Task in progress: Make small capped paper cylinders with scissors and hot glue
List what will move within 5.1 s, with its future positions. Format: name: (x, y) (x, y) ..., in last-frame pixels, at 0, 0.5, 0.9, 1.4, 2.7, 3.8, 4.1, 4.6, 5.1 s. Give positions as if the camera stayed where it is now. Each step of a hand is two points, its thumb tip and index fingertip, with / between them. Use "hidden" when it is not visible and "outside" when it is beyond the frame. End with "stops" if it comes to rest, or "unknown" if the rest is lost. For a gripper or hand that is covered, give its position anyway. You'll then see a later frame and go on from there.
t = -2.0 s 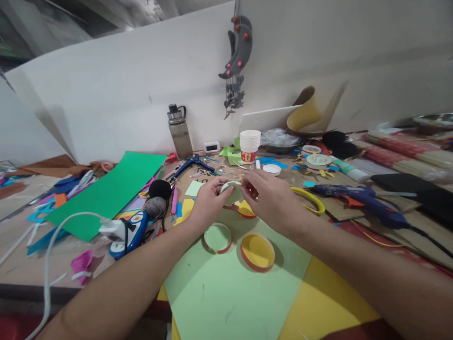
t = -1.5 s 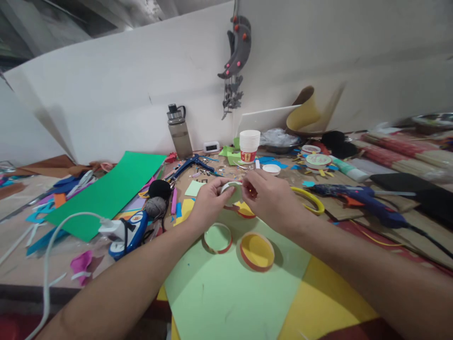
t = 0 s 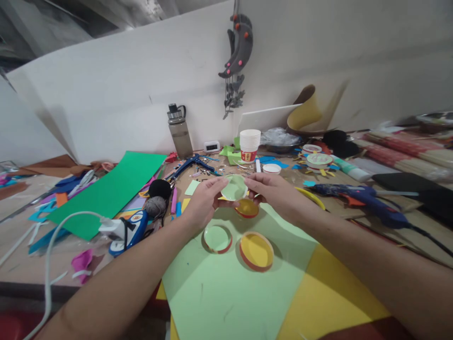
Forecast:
white cup base with green paper insert: (234, 187) (240, 188) (240, 186) (243, 187) (223, 178) (226, 180) (227, 180) (226, 180) (220, 175)
red paper ring with green cap: (247, 208) (247, 208) (247, 208) (247, 208) (250, 194) (247, 181) stops
yellow paper disc: (246, 207) (246, 207) (246, 207) (246, 207) (248, 195) (242, 187) (240, 184) (235, 192) (231, 200)
left hand: (230, 179)/(238, 181) (237, 184)/(243, 178) (239, 188)/(241, 174) (237, 184)/(243, 178) (218, 172)/(218, 175) (222, 175)/(221, 178) (221, 175)/(221, 178) (221, 174)/(219, 178) (217, 170)/(218, 172)
right hand: (241, 179)/(245, 188) (243, 177)/(242, 184) (244, 177)/(241, 177) (245, 176)/(244, 179) (248, 204)/(240, 187) (241, 191)/(243, 173) (243, 184)/(242, 171) (242, 185)/(239, 179) (242, 189)/(243, 167)

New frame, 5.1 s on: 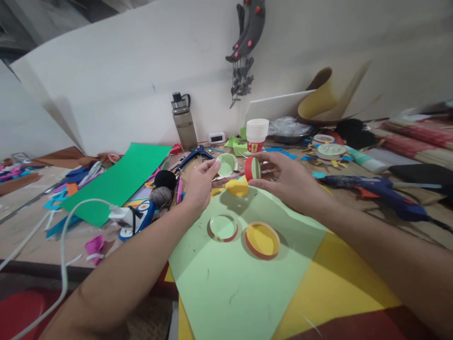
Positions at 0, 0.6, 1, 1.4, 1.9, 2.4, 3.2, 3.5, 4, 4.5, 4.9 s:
white cup base with green paper insert: (226, 165) (236, 170) (238, 169) (237, 171) (236, 172) (231, 167) (225, 163) (226, 164) (224, 164) (218, 161) (222, 163)
red paper ring with green cap: (253, 169) (249, 169) (250, 167) (248, 170) (247, 171) (256, 163) (264, 197) stops
open red-and-white paper ring: (223, 228) (223, 228) (223, 228) (223, 228) (223, 228) (223, 228) (223, 228) (226, 220) (250, 175) (238, 204) (238, 204)
red paper ring with yellow cap: (262, 240) (262, 240) (262, 240) (262, 240) (262, 240) (262, 240) (262, 240) (262, 240) (262, 240) (262, 240) (259, 225)
left hand: (223, 160)/(223, 162) (239, 167)/(237, 166) (235, 168)/(241, 154) (239, 173)/(240, 154) (243, 179)/(241, 156) (234, 169)/(231, 152) (218, 157)/(223, 158) (219, 158)/(224, 159) (218, 159)/(222, 155) (212, 156)/(215, 149) (215, 158)/(218, 150)
right hand: (248, 179)/(249, 157) (244, 182)/(248, 157) (246, 177)/(250, 156) (246, 182)/(248, 156) (243, 183)/(244, 159) (251, 173)/(254, 152) (229, 242)/(223, 208) (230, 232)/(225, 214) (246, 185)/(250, 169) (247, 209)/(239, 180) (267, 239)/(251, 221)

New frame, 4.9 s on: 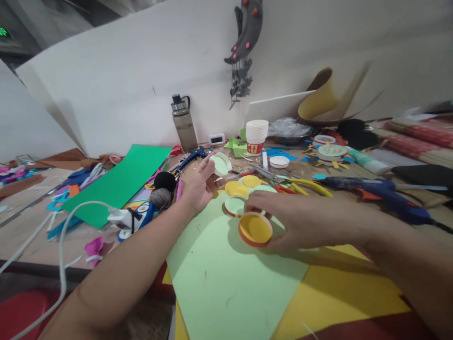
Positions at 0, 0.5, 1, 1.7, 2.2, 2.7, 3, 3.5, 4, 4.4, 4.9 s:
white cup base with green paper insert: (220, 164) (227, 168) (234, 172) (236, 175) (236, 177) (237, 177) (237, 176) (237, 178) (221, 164) (225, 168) (234, 174)
red paper ring with yellow cap: (256, 229) (258, 169) (256, 171) (246, 174) (245, 177) (246, 177) (246, 175) (245, 177) (244, 197) (242, 231) (242, 232)
left hand: (213, 160)/(217, 152) (228, 172)/(226, 153) (236, 177)/(235, 156) (240, 181)/(241, 160) (242, 184)/(245, 162) (241, 184)/(243, 163) (243, 188)/(244, 161) (242, 187)/(245, 164) (214, 163)/(222, 157) (216, 167)/(227, 156) (227, 175)/(238, 159)
right hand: (265, 242)/(249, 223) (252, 183)/(256, 161) (250, 185)/(249, 156) (242, 187)/(242, 167) (242, 189)/(240, 167) (241, 189)/(239, 167) (244, 188)/(242, 168) (244, 188)/(243, 170) (248, 208)/(239, 188) (248, 250)/(232, 219) (248, 184)/(239, 163)

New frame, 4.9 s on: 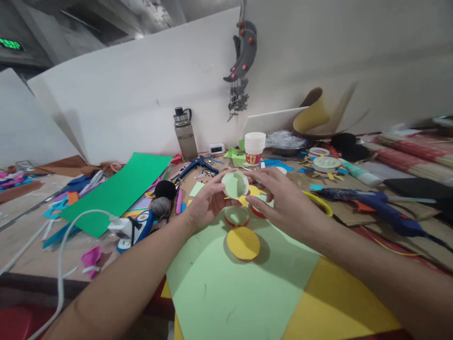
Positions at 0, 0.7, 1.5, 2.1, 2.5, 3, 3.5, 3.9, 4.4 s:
white cup base with green paper insert: (235, 184) (226, 178) (235, 186) (239, 189) (240, 188) (233, 183) (232, 185) (229, 184) (218, 176)
red paper ring with yellow cap: (243, 243) (242, 243) (248, 186) (249, 189) (247, 188) (239, 182) (233, 181) (228, 179) (217, 173)
left hand: (228, 185)/(239, 170) (217, 178)/(229, 166) (238, 192)/(243, 170) (245, 202)/(247, 172) (246, 208)/(242, 174) (244, 199)/(235, 170) (234, 183)/(239, 172) (226, 179)/(232, 173) (216, 172)/(214, 161)
right hand: (248, 195)/(240, 173) (238, 250)/(231, 223) (243, 199)/(245, 172) (244, 203)/(244, 176) (244, 203)/(242, 176) (241, 206)/(235, 179) (241, 206)/(234, 185) (250, 192)/(247, 170) (271, 165)/(268, 153)

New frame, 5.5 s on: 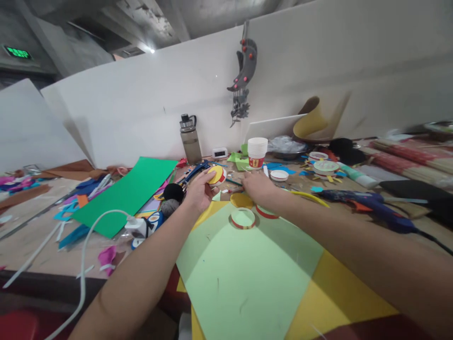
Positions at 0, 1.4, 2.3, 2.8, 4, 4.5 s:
white cup base with green paper insert: (218, 178) (227, 186) stops
red paper ring with yellow cap: (216, 175) (227, 181) stops
red and clear pen: hidden (278, 186) (276, 187) (277, 187) (277, 188) (276, 195)
left hand: (217, 171)/(215, 168) (229, 177)/(230, 177) stops

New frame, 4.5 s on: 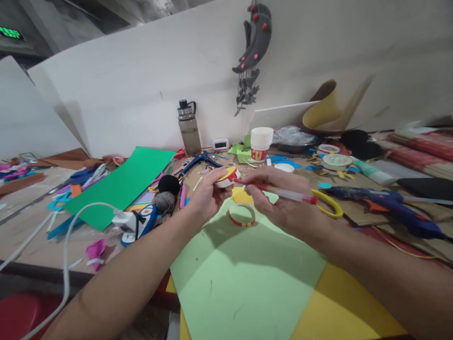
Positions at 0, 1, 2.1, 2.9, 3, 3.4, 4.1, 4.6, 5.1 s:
white cup base with green paper insert: (226, 181) (226, 182) (227, 182) (229, 183) (232, 185) (233, 180) (233, 170) (230, 173) (231, 175)
red paper ring with yellow cap: (227, 174) (227, 174) (228, 175) (229, 176) (231, 178) (239, 181) (233, 177) stops
red and clear pen: (281, 192) (279, 196) (278, 198) (290, 182) (289, 174) (271, 178) (302, 162) (296, 169) (294, 170)
left hand: (231, 170)/(232, 171) (231, 169)/(232, 171) (231, 170)/(231, 170) (232, 172)/(232, 169) (237, 173)/(235, 167) (251, 188)/(239, 159) (240, 179)/(237, 168) (236, 182)/(241, 169) (234, 186)/(244, 169)
right hand: (249, 186)/(242, 185) (249, 189)/(242, 188) (250, 190)/(242, 191) (261, 171)/(253, 169) (262, 165)/(256, 163) (244, 178)/(246, 167) (270, 158)/(262, 160) (266, 168)/(254, 170) (263, 169)/(255, 171)

